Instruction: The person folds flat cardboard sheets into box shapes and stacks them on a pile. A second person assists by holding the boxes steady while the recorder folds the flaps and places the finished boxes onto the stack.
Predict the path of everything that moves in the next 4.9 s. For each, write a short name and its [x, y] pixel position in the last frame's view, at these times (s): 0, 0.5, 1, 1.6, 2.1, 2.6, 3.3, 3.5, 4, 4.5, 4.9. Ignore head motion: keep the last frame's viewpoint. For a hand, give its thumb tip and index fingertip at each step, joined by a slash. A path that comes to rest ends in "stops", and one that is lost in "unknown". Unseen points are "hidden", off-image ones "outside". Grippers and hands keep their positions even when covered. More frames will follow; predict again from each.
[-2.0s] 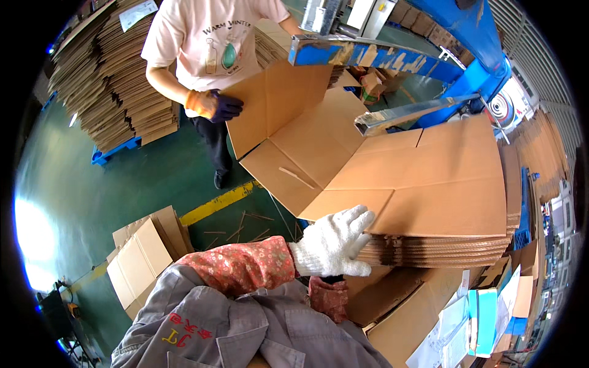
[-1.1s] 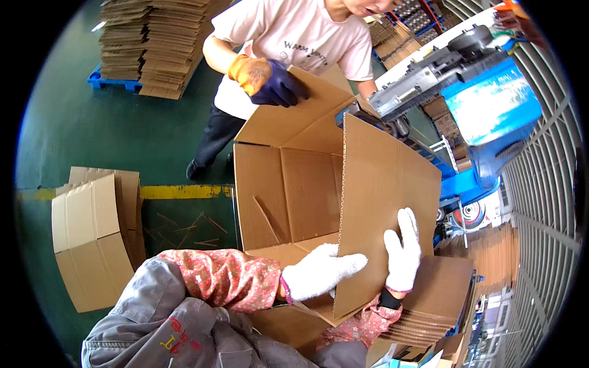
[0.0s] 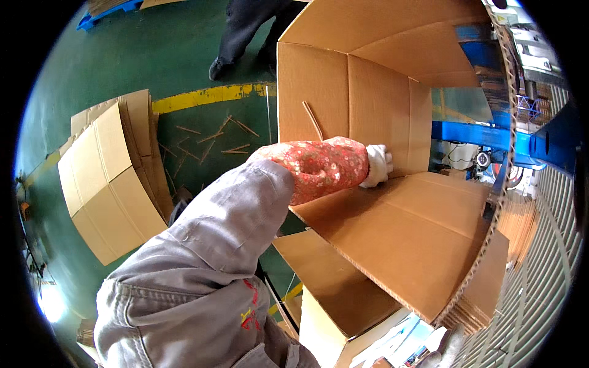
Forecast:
brown cardboard box blank: [396, 156] [396, 156] [396, 156] [438, 104] [373, 69] [103, 135] [96, 194] stops
brown cardboard box blank: [483, 276] [483, 276] [483, 276] [483, 276] [483, 276] [483, 276] [483, 276] [483, 276] [408, 226] [423, 215] [429, 238]
thin cardboard scrap strip: [313, 121] [280, 149] hidden hidden hidden hidden hidden hidden hidden hidden hidden
left hand: [369, 177]/[375, 175] [265, 172]/[273, 151] [222, 239]/[221, 226] [270, 261]/[265, 219] [235, 346]/[220, 273] [56, 259]/[44, 253] [133, 221]/[122, 208] [149, 198]/[144, 183] [222, 203]/[224, 181] [183, 170]/[192, 151] [347, 306]/[381, 266]
right hand: [450, 356]/[468, 338] [438, 364]/[460, 338] [523, 250]/[531, 234] [507, 213]/[507, 203] [490, 204]/[480, 184] [349, 181]/[338, 155] [289, 215]/[286, 219] [321, 231]/[315, 233] [354, 234]/[354, 221] [372, 246]/[366, 225] [359, 228]/[349, 210]

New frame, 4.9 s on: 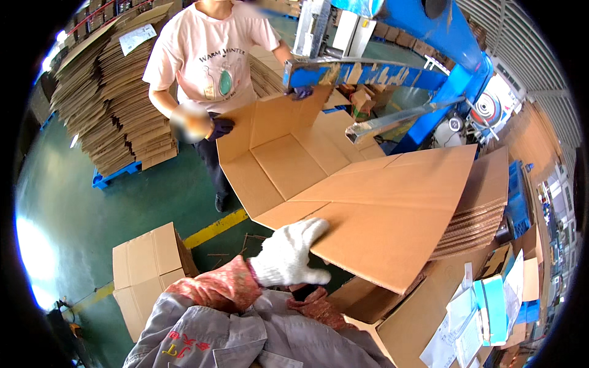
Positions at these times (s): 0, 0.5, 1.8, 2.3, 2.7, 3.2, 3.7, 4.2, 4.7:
brown cardboard box blank: [336, 184] [319, 144] [302, 140] [302, 140] [321, 121] [320, 122] [320, 127] [318, 121] [320, 121]
left hand: [322, 272]/[323, 226] [331, 190]/[335, 186] [200, 244]/[210, 251] [226, 236]/[229, 249] [226, 237]/[245, 236] [246, 235]/[252, 224] [277, 239]/[269, 212] [287, 240]/[277, 210] [293, 247]/[282, 214]
right hand: [351, 240]/[342, 236] [396, 164]/[406, 148] [402, 92]/[401, 80] [439, 105]/[437, 104] [462, 130]/[456, 128] [459, 131]/[452, 127] [458, 124]/[449, 123] [450, 119]/[443, 117] [450, 121]/[441, 118]

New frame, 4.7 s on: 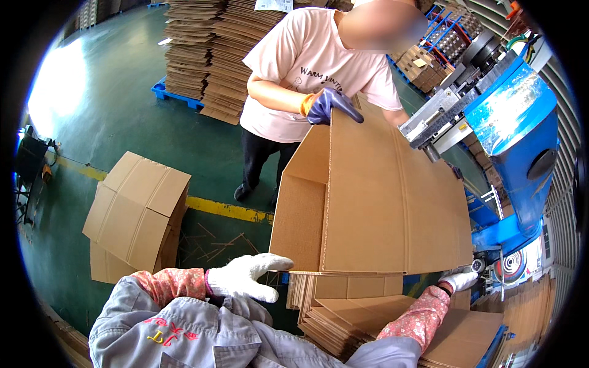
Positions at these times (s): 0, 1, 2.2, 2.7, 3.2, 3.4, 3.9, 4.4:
brown cardboard box blank: [377, 202] [378, 201] [375, 199] [364, 195] [327, 188] [271, 170] [124, 214] [135, 211]
left hand: [278, 301]/[288, 262] [246, 285]/[257, 257] [243, 278]/[256, 248] [240, 274]/[252, 242] [211, 287]/[222, 263] [154, 248]/[155, 236] [98, 252]/[91, 244] [143, 265]/[140, 264]
right hand: [478, 272]/[472, 264] [475, 279]/[473, 275] [477, 280]/[470, 272] [476, 278]/[467, 271] [442, 266]/[439, 257] [410, 250]/[406, 239] [194, 279]/[202, 277] [248, 300]/[247, 304]

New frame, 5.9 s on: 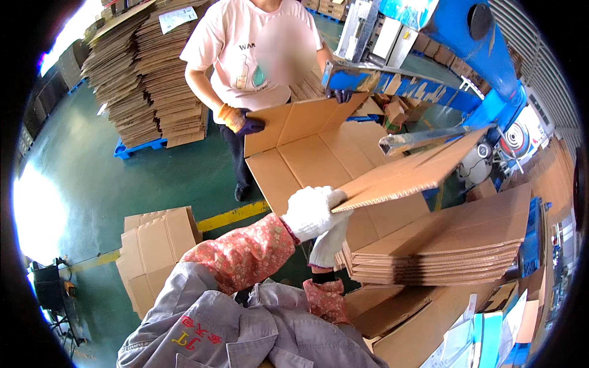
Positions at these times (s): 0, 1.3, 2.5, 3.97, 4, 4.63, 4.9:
brown cardboard box blank: [354, 161] [355, 120] [351, 126] [196, 163] [173, 174] [158, 245] [158, 245]
left hand: [347, 222]/[344, 203] [236, 167]/[270, 173] [230, 200]/[263, 203] [176, 265]/[161, 252] [150, 265]/[137, 253] [186, 312]/[182, 312] [189, 279]/[184, 275]
right hand: [348, 213]/[344, 200] [395, 95]/[387, 86] [492, 153]/[488, 148] [411, 149]/[406, 141] [395, 155]/[388, 145] [287, 271]/[288, 275] [326, 272]/[323, 270]

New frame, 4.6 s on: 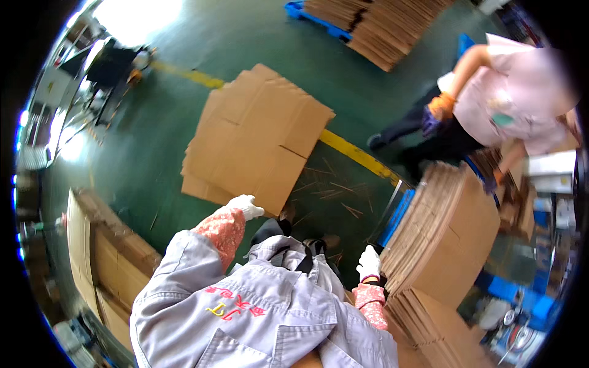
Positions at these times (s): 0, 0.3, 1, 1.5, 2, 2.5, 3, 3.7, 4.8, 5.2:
brown cardboard box blank: [446, 271] [446, 271] [449, 269] [471, 252] [494, 247] [509, 230] [499, 229] [501, 222] [498, 220] [482, 199]
left hand: [262, 214]/[252, 205] [298, 192]/[291, 180] [427, 249]/[428, 227] [454, 299]/[468, 292] [496, 305]/[497, 295] [520, 243]/[514, 246] [387, 178]/[388, 198] [432, 211]/[429, 223] [416, 219]/[415, 205] [401, 267]/[409, 219]
right hand: [365, 249]/[360, 252] [387, 280]/[386, 275] [417, 314]/[417, 300] [463, 295]/[467, 287] [513, 301]/[523, 298] [535, 263]/[541, 260] [531, 328]/[535, 319] [513, 335]/[512, 330] [513, 334]/[513, 318] [510, 316]/[511, 302]

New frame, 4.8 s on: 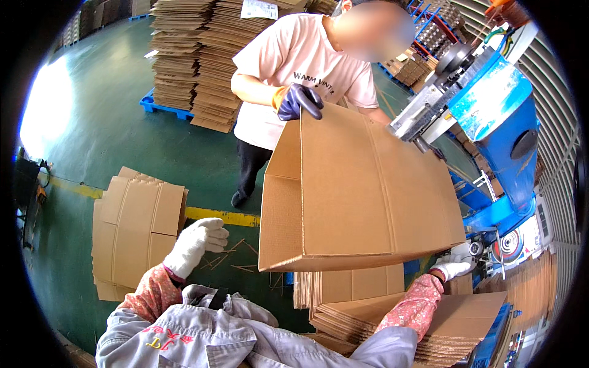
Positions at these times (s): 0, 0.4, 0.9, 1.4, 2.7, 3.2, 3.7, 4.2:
brown cardboard box blank: [359, 193] [331, 188] [144, 200] [139, 214] stops
brown cardboard box blank: [377, 299] [377, 299] [377, 299] [377, 299] [368, 258] [352, 239] [366, 211] [373, 193]
left hand: [204, 229]/[219, 223] [194, 271]/[203, 233] [80, 224]/[71, 217] [161, 278]/[152, 268] [258, 256]/[261, 234] [316, 290]/[330, 273] [361, 256]/[364, 256] [327, 191]/[344, 203]
right hand: [471, 264]/[460, 254] [450, 256]/[441, 246] [232, 258]/[237, 258] [264, 288]/[263, 291] [345, 324]/[343, 309] [360, 290]/[366, 276] [416, 256]/[424, 245] [403, 206]/[415, 198]

